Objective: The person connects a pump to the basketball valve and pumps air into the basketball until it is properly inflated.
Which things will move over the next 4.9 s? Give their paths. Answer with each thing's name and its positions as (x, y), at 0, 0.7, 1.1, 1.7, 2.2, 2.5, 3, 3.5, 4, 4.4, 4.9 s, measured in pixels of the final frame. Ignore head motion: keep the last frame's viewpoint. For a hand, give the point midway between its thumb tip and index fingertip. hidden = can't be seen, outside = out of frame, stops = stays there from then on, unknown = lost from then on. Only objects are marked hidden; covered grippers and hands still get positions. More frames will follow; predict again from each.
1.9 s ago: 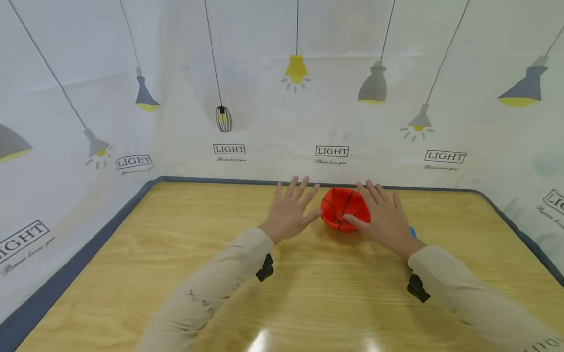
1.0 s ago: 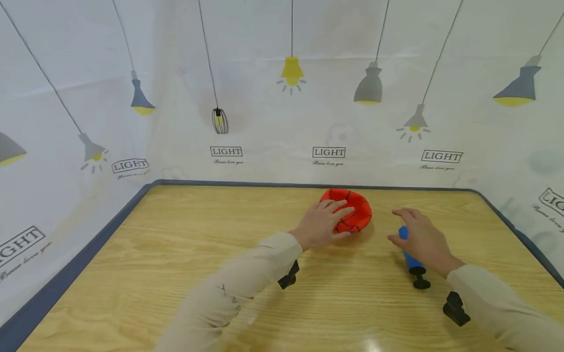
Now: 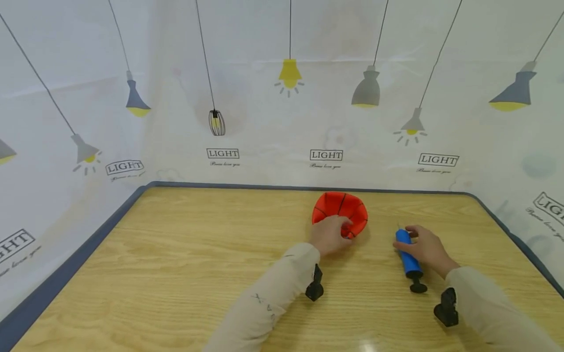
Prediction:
small red basketball: (340, 212) (340, 213) (341, 213) (341, 213) (340, 212) (340, 211) (335, 207) (322, 198) (311, 199) (320, 206) (319, 205)
blue hand pump with black plunger: (408, 256) (408, 257) (410, 257) (408, 255) (404, 256) (401, 258) (401, 259) (400, 262) (393, 263) (380, 274) (375, 285)
left hand: (350, 231) (350, 230) (350, 229) (348, 229) (345, 229) (344, 226) (341, 223) (330, 212) (320, 217) (326, 226) (325, 227)
right hand: (394, 233) (396, 237) (396, 234) (395, 231) (388, 233) (386, 233) (382, 236) (373, 236) (363, 236) (347, 251) (342, 259)

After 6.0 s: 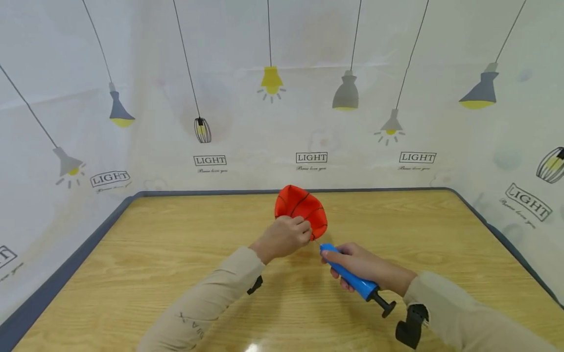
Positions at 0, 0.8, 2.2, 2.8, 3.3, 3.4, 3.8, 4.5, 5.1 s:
small red basketball: (301, 208) (298, 209) (294, 210) (287, 200) stops
blue hand pump with black plunger: (351, 275) (341, 273) (337, 268) (330, 251) (326, 248) (323, 246) (323, 246) (324, 237) (323, 240)
left hand: (308, 231) (305, 230) (303, 234) (304, 222) (301, 220) (299, 220) (299, 221) (322, 223) (324, 233)
right hand: (320, 254) (312, 253) (308, 253) (315, 232) (326, 239) (327, 243) (329, 244) (326, 235) (321, 237)

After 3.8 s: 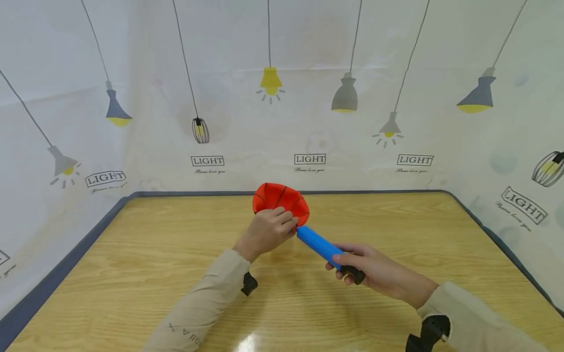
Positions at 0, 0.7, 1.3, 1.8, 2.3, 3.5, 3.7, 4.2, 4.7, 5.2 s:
small red basketball: (281, 202) (284, 197) (284, 202) (275, 202) (264, 205) (265, 207) (268, 202) (251, 205) (264, 201) (249, 203)
blue hand pump with black plunger: (322, 248) (323, 239) (322, 242) (318, 243) (311, 240) (311, 238) (313, 238) (301, 231) (304, 235) (293, 230)
left hand: (298, 223) (320, 225) (323, 235) (319, 234) (312, 234) (316, 232) (318, 232) (304, 227) (312, 228) (300, 225)
right hand: (328, 246) (325, 237) (320, 239) (322, 239) (325, 242) (336, 251) (338, 252) (356, 258) (327, 246) (346, 265)

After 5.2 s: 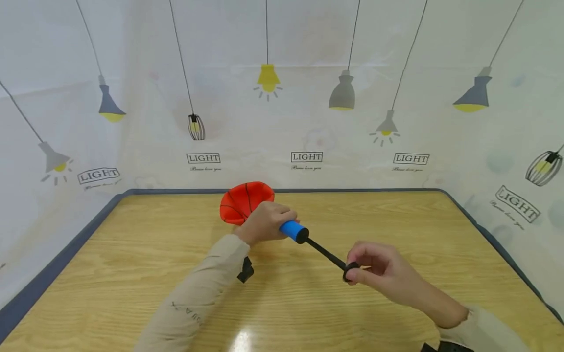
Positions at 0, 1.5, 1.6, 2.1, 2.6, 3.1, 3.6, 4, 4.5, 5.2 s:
small red basketball: (245, 201) (231, 199) (230, 201) (246, 205) (250, 205) (244, 199) (239, 202) (258, 201) (238, 204) (246, 204)
blue hand pump with black plunger: (290, 229) (275, 224) (278, 225) (289, 228) (293, 225) (289, 223) (281, 221) (291, 232) (281, 226) (285, 228)
left hand: (297, 223) (283, 217) (285, 218) (292, 219) (296, 218) (293, 215) (286, 214) (296, 222) (287, 219) (290, 221)
right hand: (343, 264) (328, 263) (329, 264) (320, 250) (315, 237) (337, 255) (324, 250) (311, 250) (329, 266) (337, 268)

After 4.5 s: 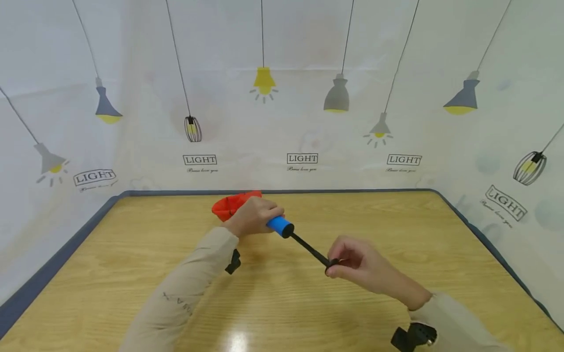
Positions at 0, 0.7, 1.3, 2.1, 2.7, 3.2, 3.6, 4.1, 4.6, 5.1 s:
small red basketball: (234, 204) (243, 204) (254, 198) (248, 198) (248, 197) (256, 199) (244, 198) (246, 201) (254, 198) (241, 199)
right hand: (325, 263) (332, 265) (325, 258) (329, 262) (324, 263) (304, 249) (320, 270) (315, 260) (303, 247) (326, 259)

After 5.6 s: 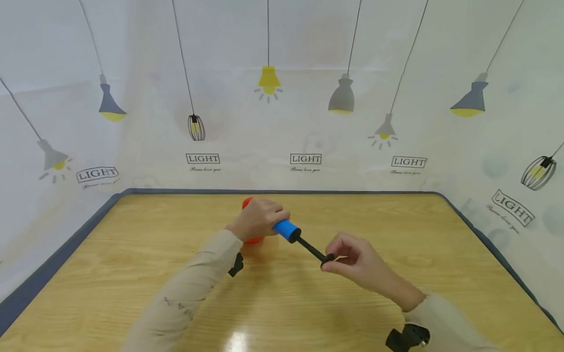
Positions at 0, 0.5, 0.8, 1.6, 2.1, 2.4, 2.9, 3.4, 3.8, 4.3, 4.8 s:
small red basketball: (250, 217) (257, 196) (248, 211) (251, 222) (261, 218) (249, 218) (255, 216) (260, 224) (251, 211) (263, 192) (255, 211)
blue hand pump with black plunger: (285, 229) (286, 233) (282, 225) (279, 225) (289, 221) (278, 214) (288, 224) (287, 221) (281, 216) (286, 225) (282, 220)
left hand: (287, 219) (289, 220) (285, 217) (286, 216) (295, 213) (284, 209) (292, 214) (292, 213) (285, 208) stops
right hand: (325, 259) (307, 254) (323, 261) (325, 259) (309, 234) (328, 251) (309, 242) (310, 239) (321, 253) (302, 244) (313, 252)

